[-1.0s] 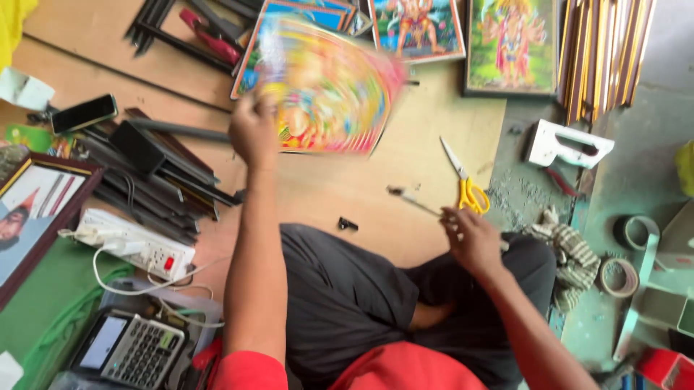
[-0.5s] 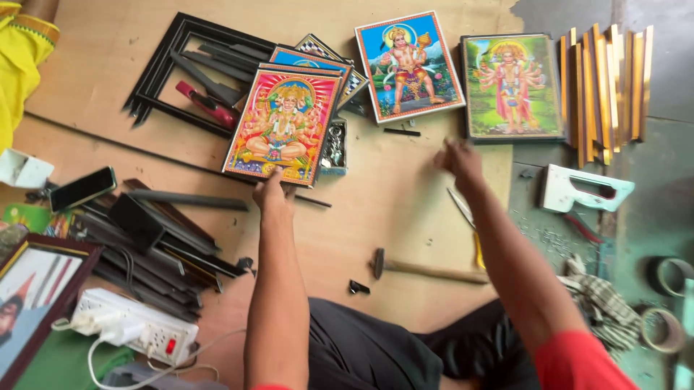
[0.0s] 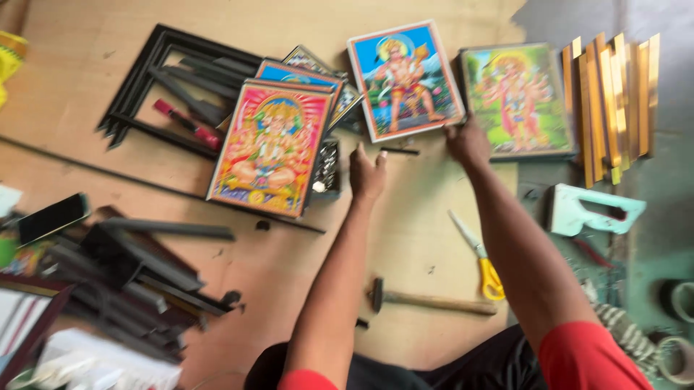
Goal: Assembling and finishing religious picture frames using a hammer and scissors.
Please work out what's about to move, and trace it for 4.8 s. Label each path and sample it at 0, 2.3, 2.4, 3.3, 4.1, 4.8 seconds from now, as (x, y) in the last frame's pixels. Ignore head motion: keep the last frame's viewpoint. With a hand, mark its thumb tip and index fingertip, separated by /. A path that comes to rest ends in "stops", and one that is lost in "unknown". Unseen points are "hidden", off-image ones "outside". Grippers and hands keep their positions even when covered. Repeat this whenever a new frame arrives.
blue deity picture board: (406, 80) (305, 270) (311, 270) (372, 242) (369, 242) (419, 251)
long thin black edging strip: (161, 186) hidden (372, 224) (461, 305) outside (462, 341)
left hand: (382, 155)/(359, 141) (203, 287)/(204, 273) (207, 289)/(209, 276) (285, 232)/(289, 232) (282, 248)/(271, 219) (318, 234)/(320, 222)

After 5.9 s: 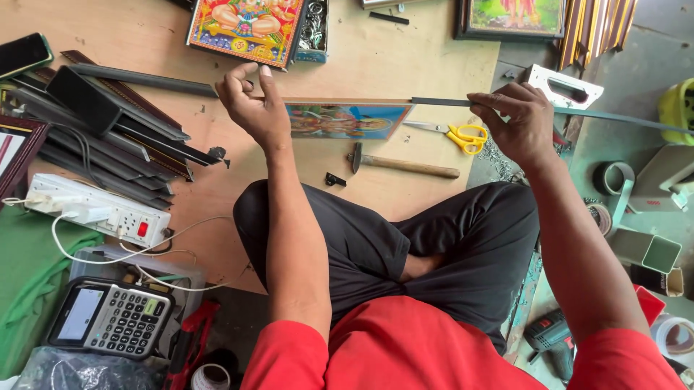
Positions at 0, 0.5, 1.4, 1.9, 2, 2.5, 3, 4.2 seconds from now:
blue deity picture board: (336, 117) (358, 120) (340, 118) (343, 115) (354, 120) (363, 115) (364, 117) (358, 118)
yellow-handled scissors: (454, 133) (454, 133) (454, 133) (457, 127) (457, 126) (460, 120) (461, 130) (458, 147)
long thin black edging strip: (555, 110) (519, 112) (474, 104) (515, 112) (514, 114) (514, 109) (515, 109) (513, 101)
left hand: (265, 70)/(257, 70) (288, 76)/(276, 67) (285, 85)/(286, 87) (396, 88)/(421, 77) (442, 93)/(457, 90) (460, 110)/(462, 103) (456, 108)/(454, 104) (458, 94)/(455, 98)
right hand: (472, 109)/(472, 96) (418, 108)/(415, 97) (350, 101)/(343, 91) (446, 107)/(438, 100) (450, 109)/(441, 101) (472, 134)/(470, 120) (471, 158)/(473, 151) (448, 184)/(445, 164)

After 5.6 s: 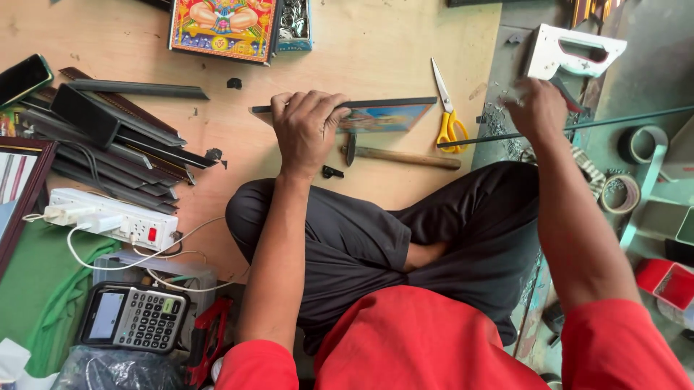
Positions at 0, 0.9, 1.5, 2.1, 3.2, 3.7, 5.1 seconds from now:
blue deity picture board: (358, 115) (361, 114) (360, 115) (344, 113) (364, 112) (364, 112) (379, 105)
wooden-handled hammer: (399, 156) (399, 156) (399, 156) (399, 156) (393, 162) (451, 150) (427, 177)
left hand: (348, 111)/(342, 97) (353, 104)/(347, 93) (358, 104)/(353, 96) (360, 107)/(355, 96) (365, 102)/(359, 104) (367, 104)/(360, 106) (374, 99)/(369, 90)
right hand: (500, 101)/(516, 87) (514, 110)/(518, 108) (522, 88)/(524, 94) (362, 95)/(371, 97) (410, 174)/(406, 156) (453, 193)/(455, 165) (437, 187)/(424, 173)

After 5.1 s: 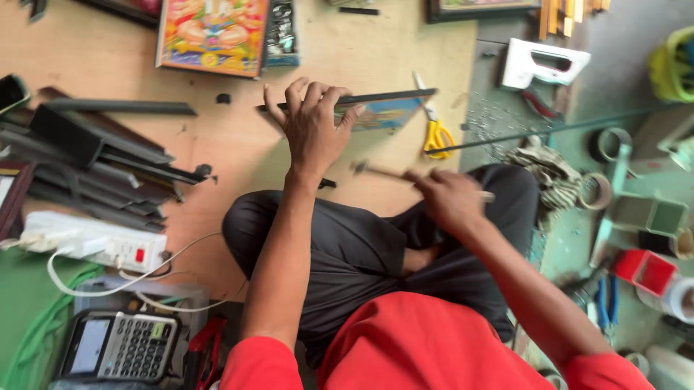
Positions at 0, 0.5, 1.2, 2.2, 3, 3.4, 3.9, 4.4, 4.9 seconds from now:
blue deity picture board: (363, 110) (351, 98) (340, 117) (315, 125) (331, 119) (331, 117) (301, 120) (318, 117) (312, 123)
wooden-handled hammer: (412, 179) (389, 192) stops
yellow-handled scissors: (434, 126) (434, 126) (434, 126) (434, 126) (434, 126) (434, 126) (420, 113) (431, 125) (430, 163)
long thin black edging strip: (558, 129) (555, 123) (568, 89) (480, 85) (470, 88) (489, 87) (469, 84) (486, 87) (472, 75)
left hand: (358, 105)/(352, 96) (304, 90)/(291, 88) (271, 97)/(280, 101) (247, 119)/(267, 80) (245, 100)/(244, 72) (350, 89)/(371, 56) (413, 99)/(410, 94) (417, 98)/(416, 89) (418, 84)/(416, 82)
right hand: (423, 188)/(409, 175) (435, 153)/(431, 139) (432, 94)/(419, 73) (341, 108)/(333, 95) (397, 98)/(385, 88) (409, 103)/(396, 90) (427, 138)/(431, 128) (429, 140)/(424, 143) (425, 208)/(422, 177)

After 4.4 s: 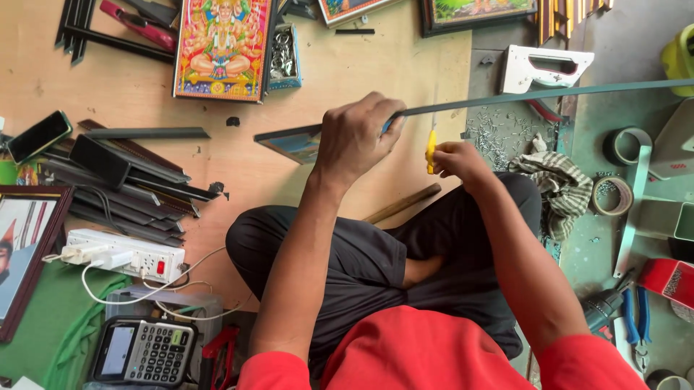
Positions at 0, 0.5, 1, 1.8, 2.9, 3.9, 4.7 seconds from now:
blue deity picture board: (309, 142) (302, 148) (314, 148) (358, 140) (344, 139) (334, 149) (316, 150)
yellow-handled scissors: (433, 141) (421, 177) (436, 132) (412, 164) stops
long thin black edging strip: (483, 101) (466, 92) (502, 107) stops
left hand: (400, 118)/(397, 110) (395, 106)/(394, 104) (378, 106)/(391, 91) (350, 132)/(342, 121) (320, 137)/(312, 124) (326, 134)/(320, 127) (328, 132)/(321, 128)
right hand: (433, 155)/(429, 158) (420, 222)/(418, 191) (438, 167)/(436, 155) (391, 119)/(391, 110) (484, 137)/(487, 134) (332, 126)/(333, 124) (327, 131)/(318, 125)

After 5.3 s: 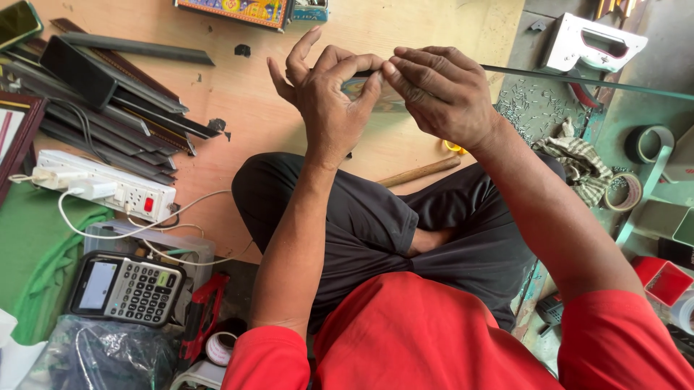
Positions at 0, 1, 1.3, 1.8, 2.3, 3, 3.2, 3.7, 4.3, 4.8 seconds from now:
blue deity picture board: (380, 92) (396, 84) (395, 87) (395, 87) (393, 85) (356, 67) (393, 66) (369, 91) (363, 94) (341, 95)
wooden-handled hammer: (416, 173) (443, 160) (465, 107) (447, 99) (444, 88) (407, 160) (399, 155) stops
long thin black edging strip: (580, 80) (580, 80) (580, 80) (580, 80) (580, 80) (580, 80) (605, 67) (615, 64) (609, 122) (507, 107)
left hand: (385, 74)/(382, 70) (385, 70)/(380, 70) (387, 70)/(382, 71) (377, 70)/(373, 48) (362, 75)/(378, 60) (461, 68)/(447, 37) (419, 52)/(404, 38) (272, 42)/(279, 52) (267, 42)/(284, 58) (267, 50)/(287, 42)
right hand: (397, 76)/(383, 68) (469, 186)/(466, 175) (491, 143)/(499, 104) (493, 135)/(486, 100) (491, 126)/(477, 87) (431, 149)/(429, 142) (455, 62)/(457, 37) (520, 41)/(509, 33) (493, 109)/(493, 93) (364, 86)/(362, 72)

